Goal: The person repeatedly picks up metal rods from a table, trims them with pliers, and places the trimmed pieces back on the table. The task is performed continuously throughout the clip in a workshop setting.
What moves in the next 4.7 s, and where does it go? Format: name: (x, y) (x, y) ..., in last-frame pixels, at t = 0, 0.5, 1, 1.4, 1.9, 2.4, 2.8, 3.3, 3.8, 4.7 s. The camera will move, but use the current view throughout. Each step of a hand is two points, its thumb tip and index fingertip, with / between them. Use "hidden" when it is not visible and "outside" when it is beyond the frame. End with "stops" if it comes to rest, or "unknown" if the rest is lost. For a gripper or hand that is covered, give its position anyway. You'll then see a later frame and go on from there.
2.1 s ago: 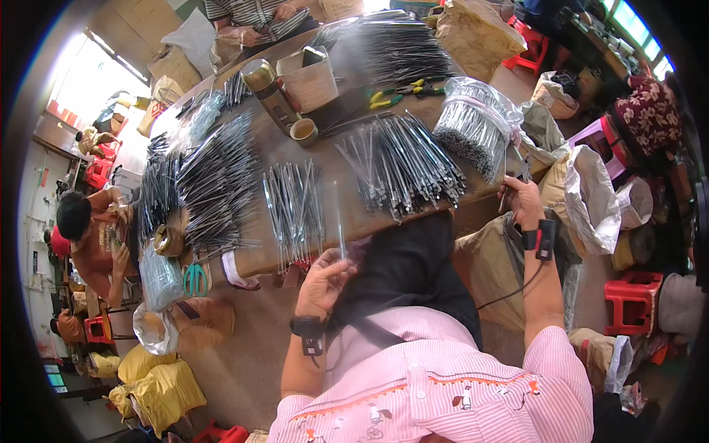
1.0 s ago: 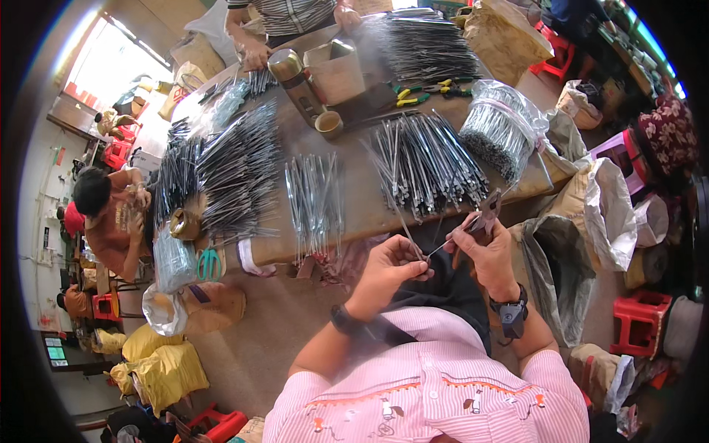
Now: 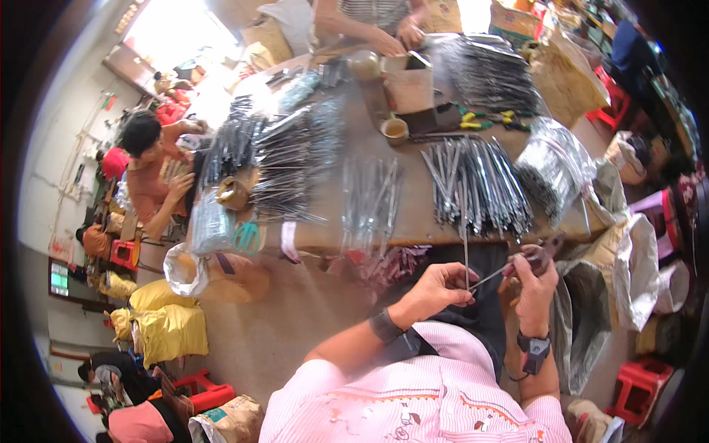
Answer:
brown-handled pliers: (537, 259) (526, 259) (518, 257) (527, 259) (500, 282) (495, 280) (491, 276) (493, 276) (489, 267) (503, 274)
flat metal strip: (465, 253) (465, 247) (484, 262) (488, 278) (496, 312) (498, 305) (500, 296) (502, 291) (434, 227) hidden
thin metal rod: (495, 274) (495, 272) (496, 268) (498, 256) (499, 254) (494, 253) (491, 251) (488, 256) hidden hidden
left hand: (471, 294)/(476, 281) (470, 298)/(477, 288) (476, 276)/(481, 280) (480, 272)/(479, 265) (468, 271)/(478, 260) (466, 267)/(474, 258) (467, 266)/(473, 259) (469, 268)/(472, 260) (423, 243)/(427, 236) (364, 228)/(360, 226)
right hand: (521, 256)/(523, 249) (509, 261)/(510, 256) (497, 262)/(501, 256) (515, 259)/(507, 261) (487, 310)/(485, 279) (498, 305)/(493, 273) (495, 299)/(491, 272) (497, 296)/(493, 280) (489, 289)/(488, 262) (497, 298)/(493, 273)

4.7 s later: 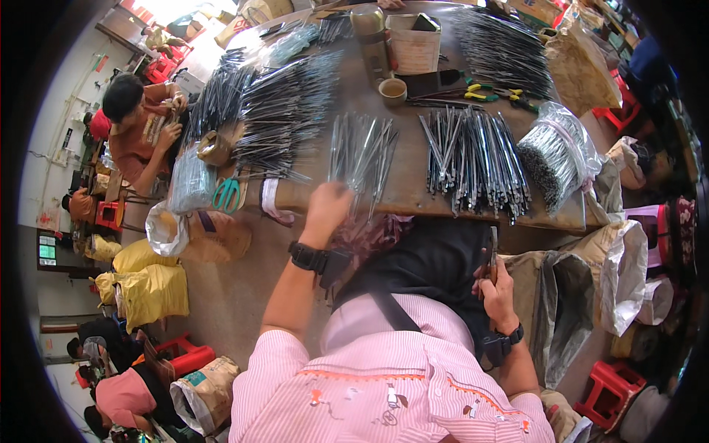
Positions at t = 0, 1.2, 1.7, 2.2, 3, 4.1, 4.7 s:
brown-handled pliers: (493, 255) (569, 247) (567, 210) (567, 229) (563, 220) (521, 244) (510, 239)
flat metal strip: hidden (436, 161) (439, 170) (411, 178) (452, 201) (446, 206) (463, 232)
thin metal rod: hidden hidden hidden hidden (548, 218) (490, 239) (479, 250)
left hand: (351, 190)/(346, 188) (416, 171)/(416, 171) (421, 200)/(423, 199) (396, 206)/(397, 205) (432, 236)/(436, 233) (458, 247)/(458, 238) (455, 276)/(465, 261)
right hand: (484, 279)/(483, 253) (570, 251)/(563, 238) (554, 216)/(555, 224) (561, 222)/(557, 224) (559, 204)/(554, 203) (496, 235)/(500, 233) (491, 240)/(492, 223)

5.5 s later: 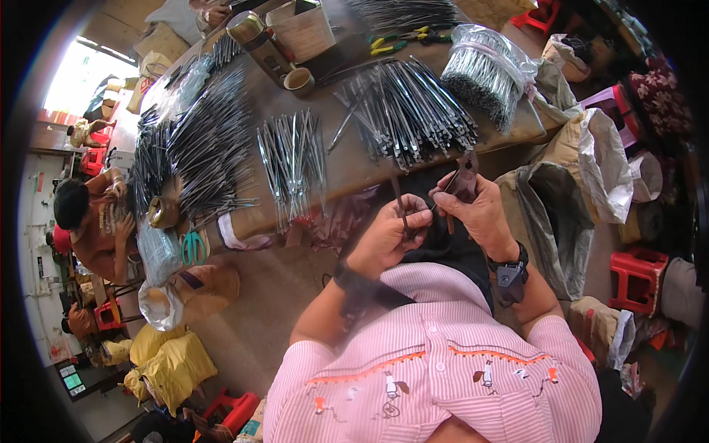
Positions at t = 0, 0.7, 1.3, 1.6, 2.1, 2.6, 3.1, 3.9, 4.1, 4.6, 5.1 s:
brown-handled pliers: (464, 183) (449, 212) (446, 209) (445, 200) (421, 188) (439, 180) (432, 183) (493, 183) (488, 187) (441, 209) (422, 194)
flat metal strip: (400, 205) (464, 242) (462, 226) (426, 187) (384, 188) hidden hidden hidden hidden hidden hidden
thin metal rod: (445, 189) (449, 180) (442, 179) (438, 171) hidden hidden hidden hidden hidden hidden hidden
flat metal strip: (342, 127) (342, 127) (342, 127) (342, 127) (342, 127) (342, 127) (350, 113) (358, 130) (357, 140) stops
left hand: (428, 210)/(424, 209) (418, 208)/(422, 196) (418, 205)/(420, 196) (414, 218)/(397, 188) (376, 208)/(369, 193) (295, 180)/(290, 183) (337, 143)/(335, 141) (362, 162)/(366, 154) (366, 167)/(368, 162) stops
right hand: (441, 197)/(442, 191) (458, 244)/(443, 208) (461, 229)/(455, 217) (456, 220)/(449, 209) (433, 212)/(426, 202) (446, 211)/(431, 194) (439, 213)/(423, 197) (490, 204)/(486, 192) (486, 209)/(480, 196) (443, 228)/(443, 220) (435, 204)/(435, 192)

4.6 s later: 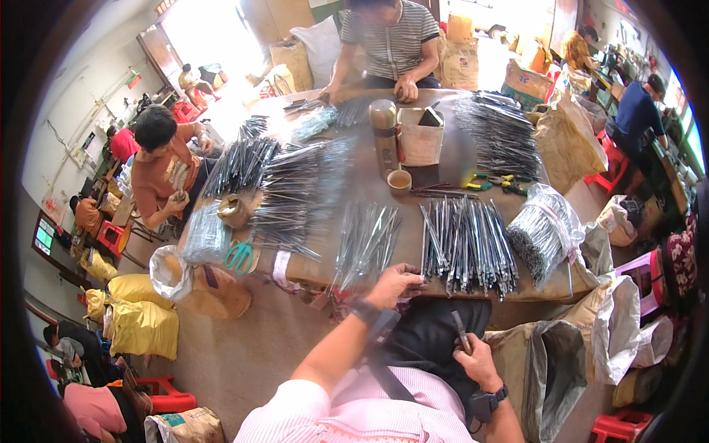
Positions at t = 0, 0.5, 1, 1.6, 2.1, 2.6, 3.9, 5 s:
brown-handled pliers: (462, 334) (453, 317) (449, 315) (434, 322) (448, 328) (456, 321) (557, 281) (555, 275)
flat metal strip: (423, 250) (423, 250) (422, 250) (422, 250) (421, 249) (422, 250) (431, 252) (452, 259)
left hand: (421, 276)/(421, 271) (419, 274)/(419, 270) (420, 273)/(420, 267) (421, 273)/(421, 266) (419, 272)/(420, 266) (416, 274)/(417, 268) (406, 281)/(409, 276) (418, 292)/(423, 283)
right hand: (457, 350)/(459, 344) (459, 329)/(463, 319) (457, 325)/(464, 311) (446, 331)/(452, 318) (456, 336)/(462, 326) (460, 330)/(468, 320) (541, 282)/(544, 283) (555, 260)/(553, 260)

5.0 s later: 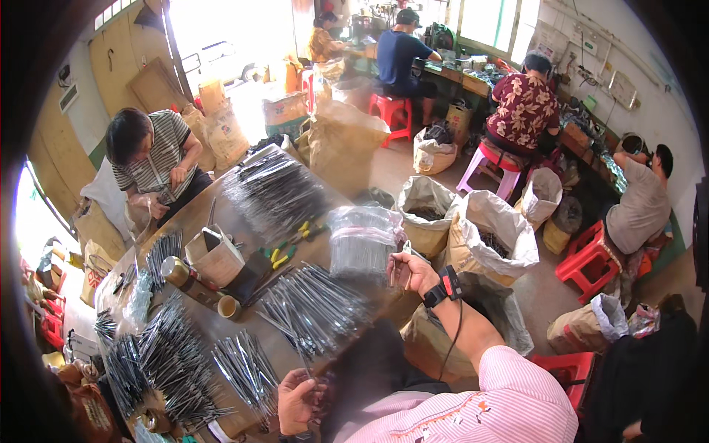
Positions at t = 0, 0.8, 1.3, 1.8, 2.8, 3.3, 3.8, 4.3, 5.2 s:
brown-handled pliers: (401, 266) (363, 331) (358, 336) (354, 342) (351, 342) (346, 348) (369, 348) (377, 339) (367, 350)
flat metal strip: (302, 354) (316, 347) (305, 356) (302, 355) (328, 363) (322, 387) (338, 382) (355, 377) (385, 372)
thin metal rod: (393, 274) (347, 359) (341, 363) (339, 364) (345, 369) (340, 359) (336, 349) (332, 339) (353, 332)
left hand: (311, 381)/(308, 371) (345, 375)/(337, 371) (340, 378)/(331, 376) (342, 378)/(337, 373) (349, 391)/(347, 377) (339, 374)/(336, 376) (328, 368)/(324, 365) (322, 368)/(317, 357) (337, 365)/(337, 353)
right hand: (391, 255)/(389, 258) (352, 341)/(354, 336) (347, 346)/(350, 342) (341, 353)/(346, 350) (343, 353)/(341, 345) (338, 358)/(337, 348) (360, 342)/(359, 345) (382, 351)/(367, 346) (388, 367)/(362, 340)

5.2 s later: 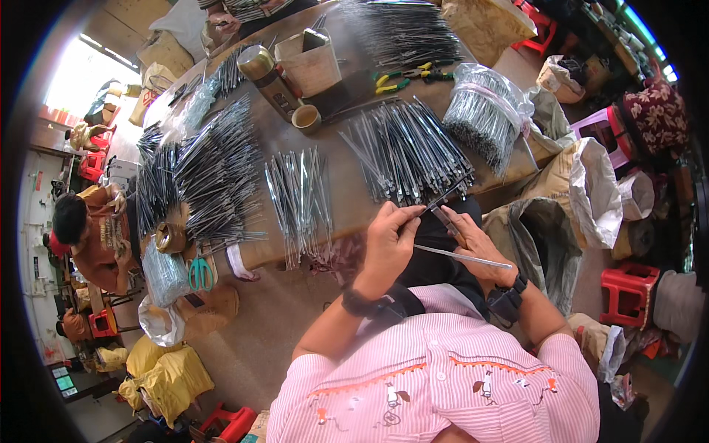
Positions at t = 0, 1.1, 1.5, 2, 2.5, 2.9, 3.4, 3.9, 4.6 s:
brown-handled pliers: (446, 221) (447, 221) (440, 212) (463, 211) (487, 207) (522, 195) (515, 154) (530, 170) (525, 178)
flat metal strip: (462, 256) (414, 214) hidden hidden hidden hidden hidden hidden hidden
thin metal rod: (445, 194) (429, 200) hidden hidden hidden hidden hidden hidden hidden
flat metal strip: hidden hidden hidden hidden (351, 152) (351, 179) (366, 191) (357, 191) (400, 188)
left hand: (414, 222)/(421, 209) (415, 233)/(402, 208) (339, 222)/(335, 215) (346, 204)/(336, 195) (362, 181)/(359, 179) (352, 201)/(354, 196) (365, 219)/(365, 214) (360, 228)/(361, 221) (397, 232)/(401, 219)
right hand: (458, 251)/(447, 208) (454, 237)/(445, 218) (450, 237)/(439, 212) (464, 237)/(452, 213) (488, 236)/(477, 215) (523, 196)/(516, 191) (507, 165)/(512, 162) (523, 162)/(518, 160) (516, 172)/(511, 171)

